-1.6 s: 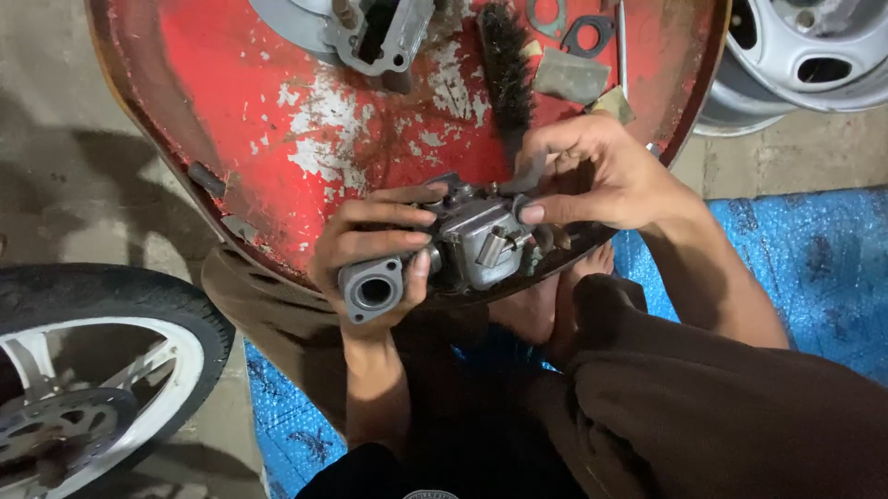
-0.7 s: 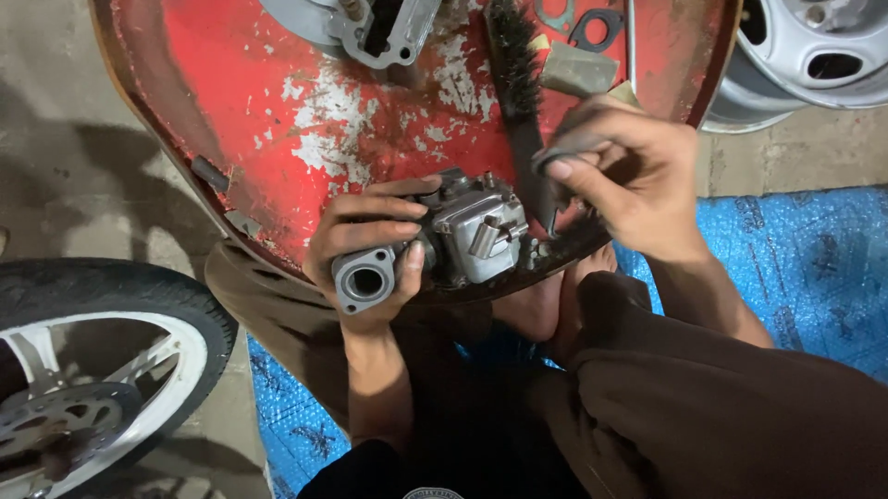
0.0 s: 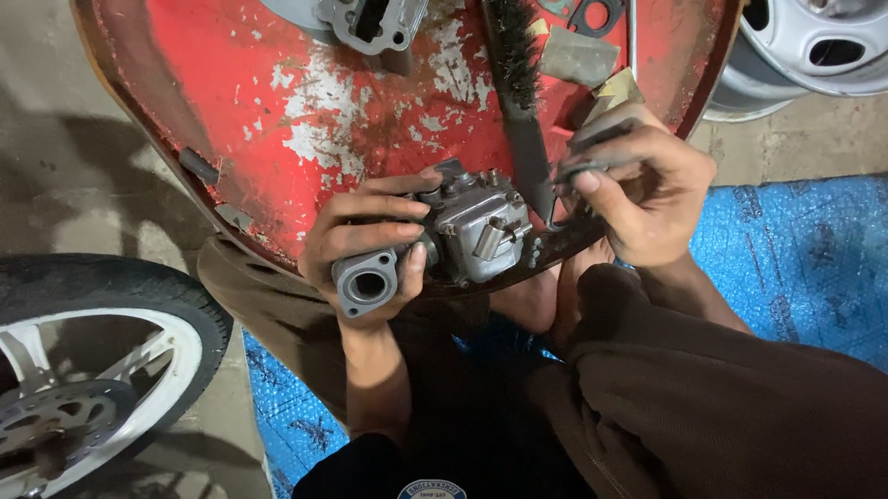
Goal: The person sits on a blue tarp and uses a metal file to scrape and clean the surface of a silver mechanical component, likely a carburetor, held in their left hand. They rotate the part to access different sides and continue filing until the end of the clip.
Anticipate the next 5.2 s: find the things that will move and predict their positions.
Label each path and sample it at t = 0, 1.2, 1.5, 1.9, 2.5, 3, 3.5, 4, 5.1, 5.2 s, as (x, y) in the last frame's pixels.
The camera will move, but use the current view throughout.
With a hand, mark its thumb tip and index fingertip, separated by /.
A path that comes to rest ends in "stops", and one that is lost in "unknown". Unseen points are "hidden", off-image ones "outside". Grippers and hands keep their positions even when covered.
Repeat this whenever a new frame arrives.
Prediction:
silver carburetor with intake flange: (441, 237) (444, 236) (433, 232) (413, 186) (431, 207) (418, 210) (420, 214) (423, 213) stops
folded gray sandpaper piece: (583, 158) (591, 164) (594, 158) (619, 146) (604, 135) (582, 127) (522, 131) (519, 140) (515, 154) (513, 152)
left hand: (434, 239)/(420, 228) (441, 254)/(381, 207) (408, 227)/(347, 208) (377, 164)/(330, 155) (404, 191)/(351, 160) (388, 197)/(339, 182) (396, 210)/(345, 202) (400, 209)/(352, 197) stops
right hand: (571, 174)/(582, 167) (568, 173)/(574, 168) (574, 180)/(583, 162) (671, 192)/(651, 183) (627, 171)/(616, 143) (587, 151)/(580, 132) (527, 178)/(520, 152) (527, 188)/(522, 153) (522, 201)/(511, 166) (519, 203)/(508, 169)

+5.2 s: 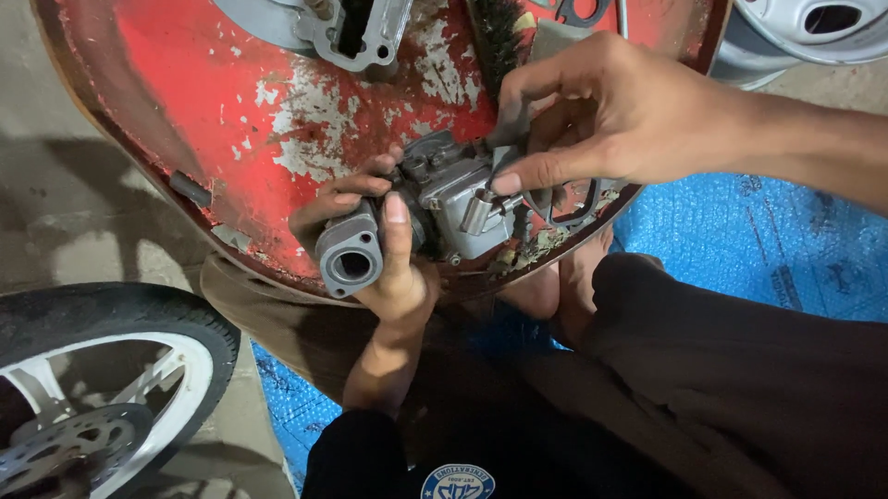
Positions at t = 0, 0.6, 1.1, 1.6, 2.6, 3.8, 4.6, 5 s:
folded gray sandpaper piece: (508, 139) (505, 141) (531, 70) (539, 132) (542, 106) (509, 122) stops
right hand: (518, 189)/(504, 156) (515, 186)/(504, 165) (553, 90)/(530, 76) (551, 159)/(549, 149) (559, 150)/(546, 109) (512, 158)/(509, 140) (506, 161)/(502, 141) (508, 163)/(503, 149)

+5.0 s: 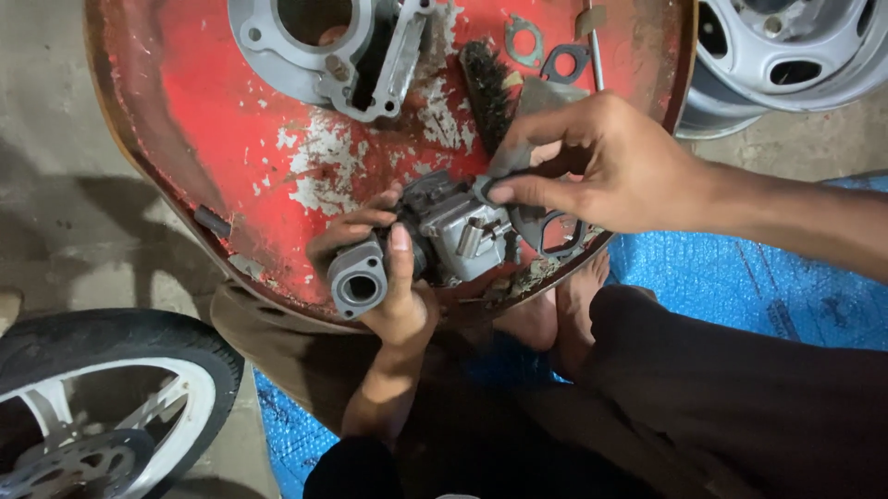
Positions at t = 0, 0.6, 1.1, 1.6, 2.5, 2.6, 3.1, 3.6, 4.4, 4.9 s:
folded gray sandpaper piece: (502, 169) (503, 152) (489, 162) (500, 130) (507, 179) (527, 162) (535, 137) (530, 128) (528, 130) (514, 166)
right hand: (504, 201)/(500, 189) (509, 177)/(500, 168) (499, 186)/(492, 176) (511, 153)/(505, 135) (519, 215)/(511, 205) (547, 196)/(549, 176) (548, 183)/(541, 147) (539, 166)/(525, 125) (522, 168)/(525, 139) (519, 208)/(506, 157)

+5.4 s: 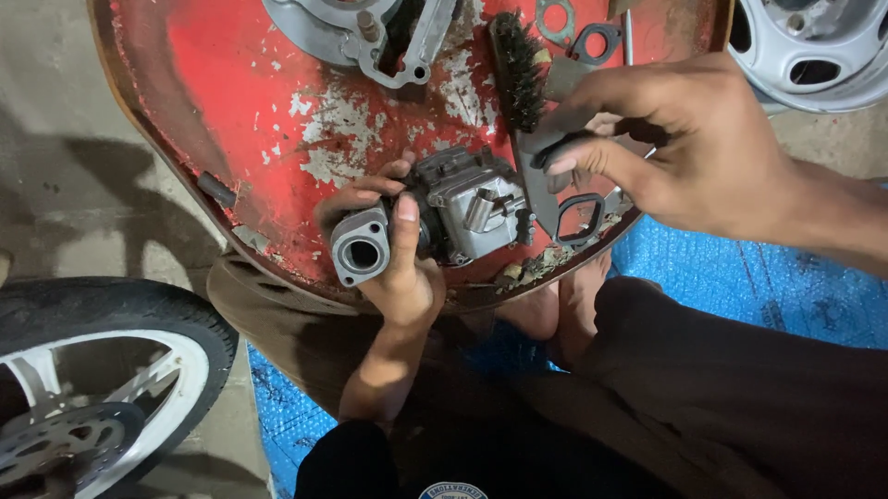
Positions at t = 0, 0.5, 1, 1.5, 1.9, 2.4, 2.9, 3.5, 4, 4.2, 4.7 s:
folded gray sandpaper piece: (558, 139) (567, 137) (584, 130) (586, 97) (596, 86) (582, 95) (583, 120) (623, 93) (598, 121) (588, 155) (571, 168)
left hand: (411, 207)/(373, 201) (414, 206)/(372, 200) (411, 206)/(370, 196) (411, 206)/(369, 196) (408, 204)/(369, 195) (408, 207)/(370, 195) (409, 205)/(369, 196) (410, 205)/(368, 196) (422, 204)/(377, 194) (427, 198)/(384, 181) (437, 193)/(394, 179)
right hand: (555, 168)/(557, 136) (564, 161)/(575, 136) (587, 146)/(602, 121) (608, 111)/(605, 92) (595, 115)/(590, 106) (584, 131)/(606, 126) (581, 154)/(583, 129) (631, 129)/(634, 101) (615, 126)/(595, 132) (575, 167)/(587, 154) (562, 180)/(580, 166)

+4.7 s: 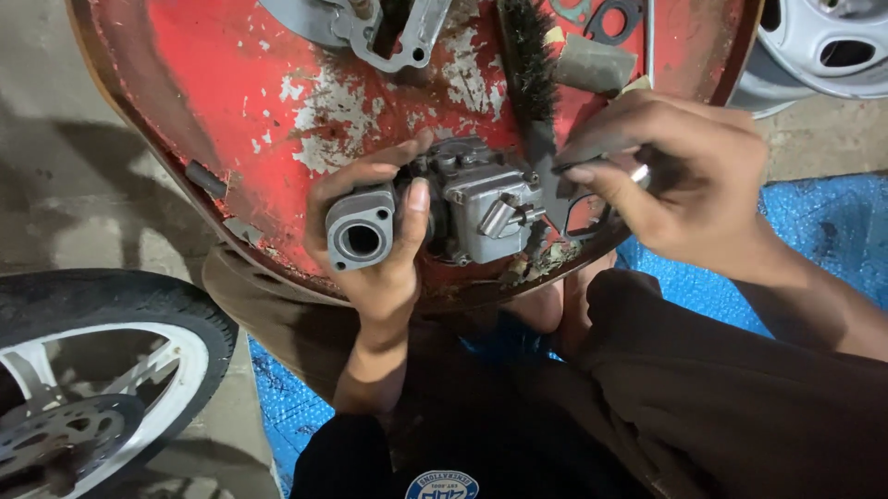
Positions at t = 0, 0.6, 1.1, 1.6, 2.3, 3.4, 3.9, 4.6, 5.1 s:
silver carburetor with intake flange: (443, 207) (446, 211) (448, 212) (442, 209) (450, 213) (438, 205) (431, 204) (416, 199) (448, 213)
folded gray sandpaper piece: (576, 164) (549, 168) (543, 155) (551, 152) (550, 147) (618, 147) (612, 135) (614, 144) (585, 183)
left hand: (432, 189)/(385, 174) (432, 197)/(389, 180) (435, 198)/(393, 181) (428, 194)/(388, 177) (429, 197)/(388, 187) (417, 184)/(377, 157) (409, 170)/(380, 154) (388, 175)/(352, 162) (426, 194)/(388, 178)
right hand: (565, 176)/(585, 161) (545, 199)/(548, 172) (559, 195)/(569, 183) (565, 186)/(581, 178) (553, 195)/(564, 182) (601, 158)/(615, 153) (593, 147)/(611, 142) (590, 158)/(608, 153) (580, 206)/(606, 171)

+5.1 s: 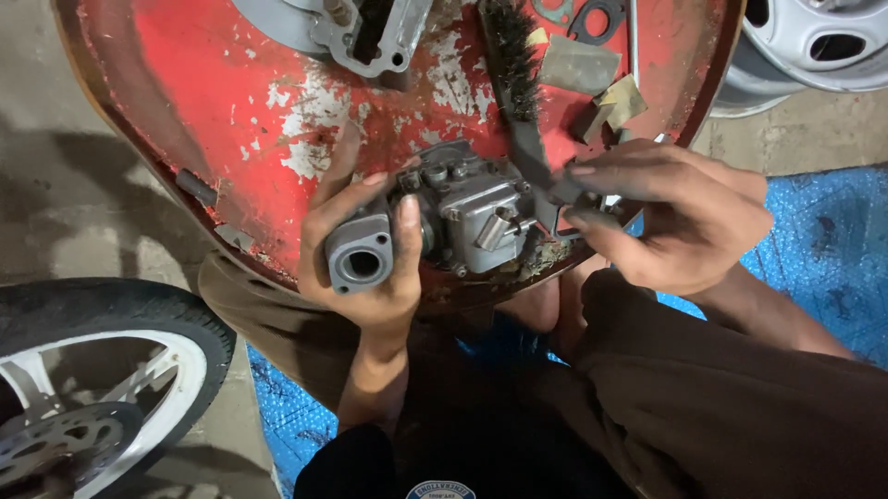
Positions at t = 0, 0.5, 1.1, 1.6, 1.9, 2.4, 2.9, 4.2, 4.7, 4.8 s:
folded gray sandpaper piece: (574, 187) (539, 197) (546, 191) (552, 196) (548, 201) (555, 191) (545, 202) (550, 203) (546, 191) (540, 205)
right hand: (571, 211)/(595, 176) (550, 223)/(539, 206) (550, 254)/(536, 203) (559, 245)/(543, 218) (557, 267)/(535, 220) (555, 215)/(540, 200) (544, 232)/(531, 216) (556, 219)/(541, 212) (566, 204)/(536, 200) (550, 217)/(530, 212)

